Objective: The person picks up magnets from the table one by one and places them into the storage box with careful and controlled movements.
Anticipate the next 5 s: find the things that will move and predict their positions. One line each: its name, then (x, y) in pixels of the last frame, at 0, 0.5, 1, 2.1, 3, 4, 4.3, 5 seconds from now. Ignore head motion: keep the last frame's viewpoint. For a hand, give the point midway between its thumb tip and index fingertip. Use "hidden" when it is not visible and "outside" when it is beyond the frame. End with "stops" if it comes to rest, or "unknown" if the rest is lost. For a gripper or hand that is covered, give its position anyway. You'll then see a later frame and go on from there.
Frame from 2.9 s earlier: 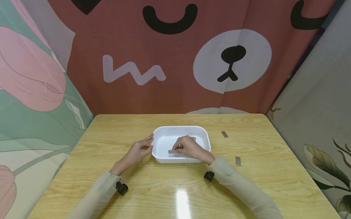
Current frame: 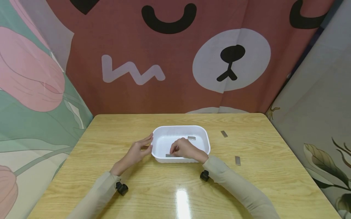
right hand: (173, 156) (173, 156) (173, 155) (172, 155) (174, 152) (177, 151) (178, 150) (183, 146)

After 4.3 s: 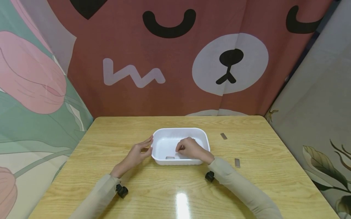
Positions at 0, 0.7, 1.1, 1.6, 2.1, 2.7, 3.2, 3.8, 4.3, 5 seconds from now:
right hand: (178, 152) (182, 149) (185, 147) (188, 145) (191, 143) (194, 142) (195, 140) (197, 139) (198, 140) (199, 142)

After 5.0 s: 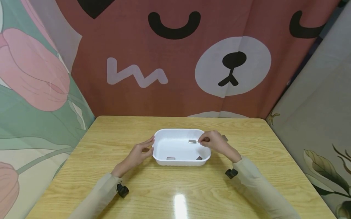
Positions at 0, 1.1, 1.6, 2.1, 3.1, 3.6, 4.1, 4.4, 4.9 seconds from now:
right hand: (200, 144) (201, 143) (200, 143) (200, 144) (200, 144) (202, 142) (204, 141) (207, 139) (212, 136)

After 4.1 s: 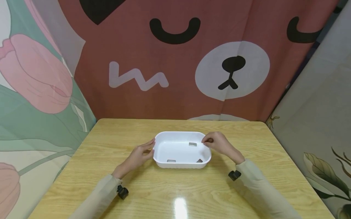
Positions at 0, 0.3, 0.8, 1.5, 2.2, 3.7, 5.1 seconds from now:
right hand: (204, 143) (207, 142) (212, 139) (222, 136) (225, 140) (227, 144) (227, 145)

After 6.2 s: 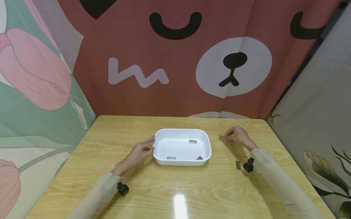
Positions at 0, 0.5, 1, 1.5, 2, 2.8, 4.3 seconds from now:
gray rectangular magnet: (223, 139) (221, 136) (219, 133) (216, 130) (212, 130) (206, 129) (194, 132)
right hand: (227, 138) (225, 136) (223, 133) (219, 131) (216, 130) (210, 129) (197, 131)

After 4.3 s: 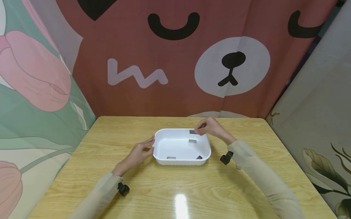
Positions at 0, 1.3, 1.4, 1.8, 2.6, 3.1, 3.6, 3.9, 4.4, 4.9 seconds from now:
gray rectangular magnet: (194, 132) (182, 134) (182, 134) (179, 134) (174, 135) (172, 137) (170, 138) (168, 140) (167, 142) (166, 144)
right hand: (197, 131) (185, 133) (184, 133) (181, 133) (176, 134) (174, 136) (172, 137) (170, 140) (169, 141) (169, 143)

